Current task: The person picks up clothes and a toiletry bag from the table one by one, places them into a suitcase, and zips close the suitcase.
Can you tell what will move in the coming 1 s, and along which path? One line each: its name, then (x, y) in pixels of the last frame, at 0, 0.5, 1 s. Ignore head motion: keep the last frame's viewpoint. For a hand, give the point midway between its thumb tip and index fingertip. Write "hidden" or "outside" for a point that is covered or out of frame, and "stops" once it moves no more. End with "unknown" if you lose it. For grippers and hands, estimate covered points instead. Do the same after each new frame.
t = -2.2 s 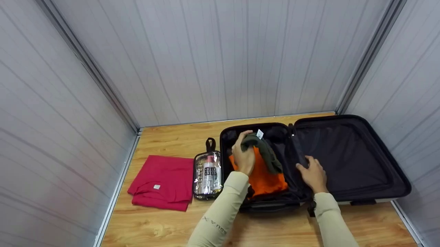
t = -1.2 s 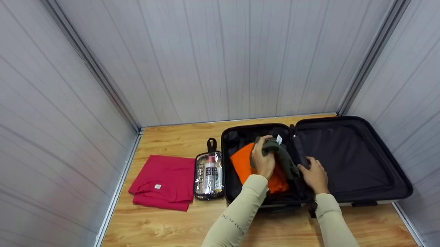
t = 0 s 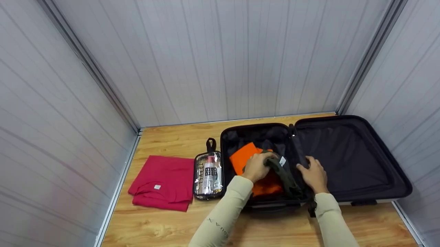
dark green folded shirt: (280, 174) (277, 173) (271, 176)
left hand: (271, 159) (263, 172) (264, 183)

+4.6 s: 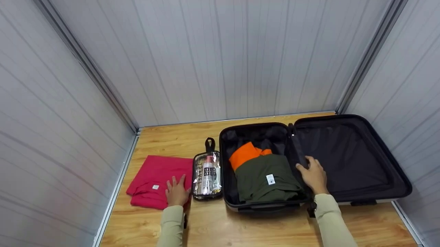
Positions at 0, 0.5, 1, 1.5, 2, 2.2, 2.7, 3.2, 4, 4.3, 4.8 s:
left hand: (185, 180) (184, 181) (178, 178) (176, 178) (176, 179) (176, 179) (176, 180) (174, 180) stops

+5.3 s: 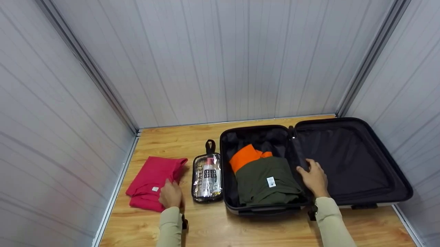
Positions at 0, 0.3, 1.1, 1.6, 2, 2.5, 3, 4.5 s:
pink-red folded shirt: (158, 182) (157, 182) (157, 181) (156, 181) (156, 181) (155, 180) (156, 179) (160, 168)
left hand: (170, 181) (170, 181) (168, 179) (165, 178) (164, 177) (162, 175) (159, 173) (151, 166)

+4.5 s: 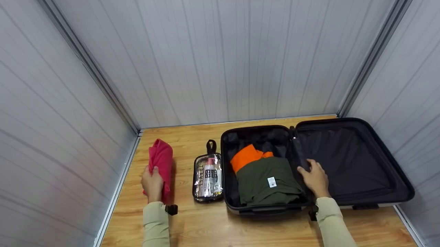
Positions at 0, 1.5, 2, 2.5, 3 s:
pink-red folded shirt: (161, 168) (169, 161) (172, 157) (176, 154) (181, 151)
left hand: (152, 166) (156, 155) (158, 153) (162, 148) (168, 146)

